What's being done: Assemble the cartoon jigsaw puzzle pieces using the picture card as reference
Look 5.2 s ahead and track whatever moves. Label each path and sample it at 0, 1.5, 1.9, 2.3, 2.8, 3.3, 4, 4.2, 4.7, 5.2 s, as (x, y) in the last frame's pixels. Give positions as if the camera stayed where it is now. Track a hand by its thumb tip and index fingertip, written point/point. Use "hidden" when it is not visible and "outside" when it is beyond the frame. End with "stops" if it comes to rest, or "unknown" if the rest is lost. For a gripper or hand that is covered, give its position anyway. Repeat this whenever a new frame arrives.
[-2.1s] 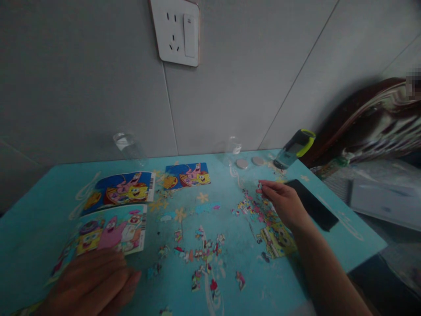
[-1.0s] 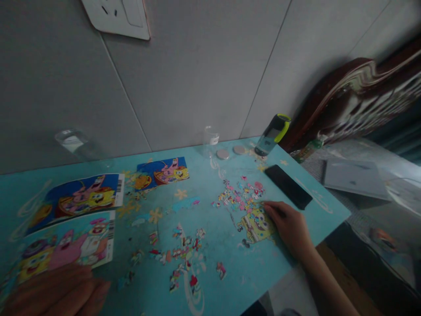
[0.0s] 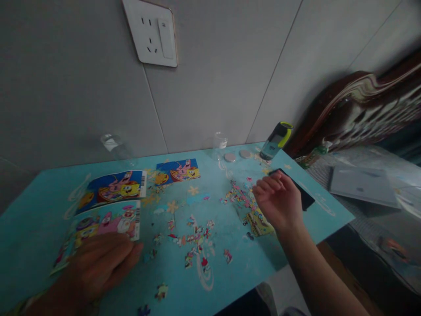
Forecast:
left hand: (136, 246)/(135, 255) (134, 241)/(119, 257) (135, 241)/(120, 256) (134, 241)/(120, 257) (135, 240)/(120, 257) (137, 241)/(120, 257) (138, 242)/(120, 259) (138, 242)/(120, 259) (137, 243)/(121, 259) (159, 232)/(162, 226)
right hand: (277, 174)/(278, 181) (234, 168)/(239, 183) (242, 170)/(245, 182) (244, 170)/(245, 182) (228, 169)/(238, 185) (226, 169)/(236, 185) (225, 170)/(235, 184) (225, 170)/(234, 184) (222, 171)/(232, 185) (220, 172)/(230, 186)

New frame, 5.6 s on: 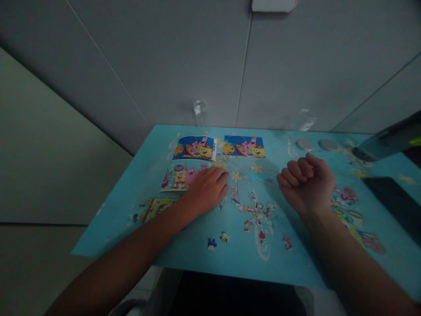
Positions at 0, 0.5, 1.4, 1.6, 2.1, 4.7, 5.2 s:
right hand: (305, 156)/(312, 177) (311, 155)/(315, 178) (320, 153)/(319, 172) (326, 155)/(322, 172) (313, 160)/(313, 176) (316, 156)/(305, 168) (311, 156)/(301, 169)

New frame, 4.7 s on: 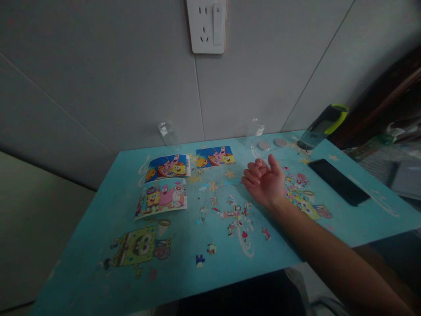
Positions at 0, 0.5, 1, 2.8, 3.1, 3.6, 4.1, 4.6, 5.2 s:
right hand: (269, 155)/(262, 167) (265, 156)/(259, 168) (255, 164)/(254, 174) (244, 186)/(244, 205) (237, 187)/(237, 207) (239, 187)/(236, 206) (236, 189)/(234, 207) (226, 192)/(222, 193) (217, 203)/(210, 202)

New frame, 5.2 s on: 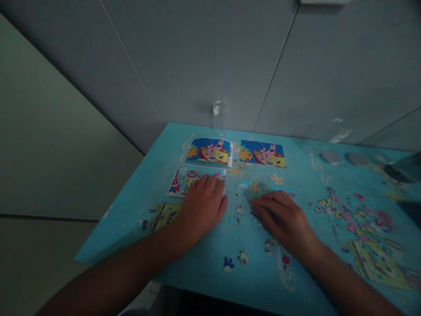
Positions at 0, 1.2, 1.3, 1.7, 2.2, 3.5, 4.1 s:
right hand: (259, 209)/(251, 204) (266, 206)/(259, 202) (269, 203)/(263, 199) (283, 196)/(276, 186) (305, 184)/(299, 175) (285, 199)/(273, 193) (276, 252)/(266, 243)

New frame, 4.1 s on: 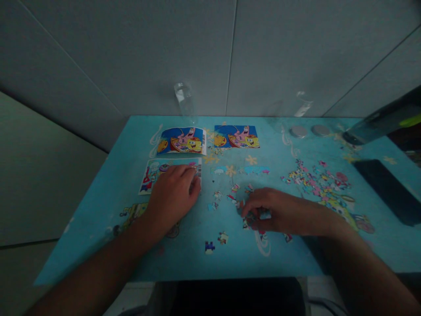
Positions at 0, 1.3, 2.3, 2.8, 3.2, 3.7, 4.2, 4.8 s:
multicolored cartoon jigsaw piece: (247, 221) (238, 215) stops
left hand: (198, 179)/(198, 172) (214, 192)/(219, 182) (218, 196)/(221, 181) (215, 193)/(221, 179) (215, 193)/(220, 179) (214, 192)/(221, 180) (213, 193)/(220, 179) (204, 188)/(216, 176)
right hand: (252, 227)/(242, 221) (241, 215)/(242, 216) (241, 214)/(242, 215) (240, 216)/(239, 215) (240, 216)/(239, 214) (241, 202)/(238, 208) (277, 160)/(273, 159) (272, 164)/(268, 164)

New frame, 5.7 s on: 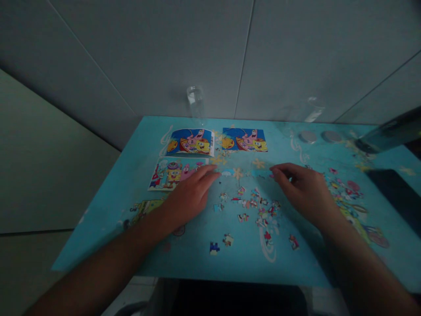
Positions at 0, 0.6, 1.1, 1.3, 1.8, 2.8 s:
light blue jigsaw piece: (218, 207) (218, 207) (218, 207) (218, 207) (218, 207) (226, 198)
left hand: (206, 185)/(222, 174) (218, 192)/(226, 180) (209, 184)/(214, 180) (208, 186)/(212, 184) (208, 185)/(215, 179) (208, 184)/(212, 183)
right hand: (276, 171)/(271, 172) (271, 175)/(268, 174) (268, 177)/(266, 175) (267, 179)/(266, 177) (232, 210)/(220, 205) (233, 201)/(229, 198)

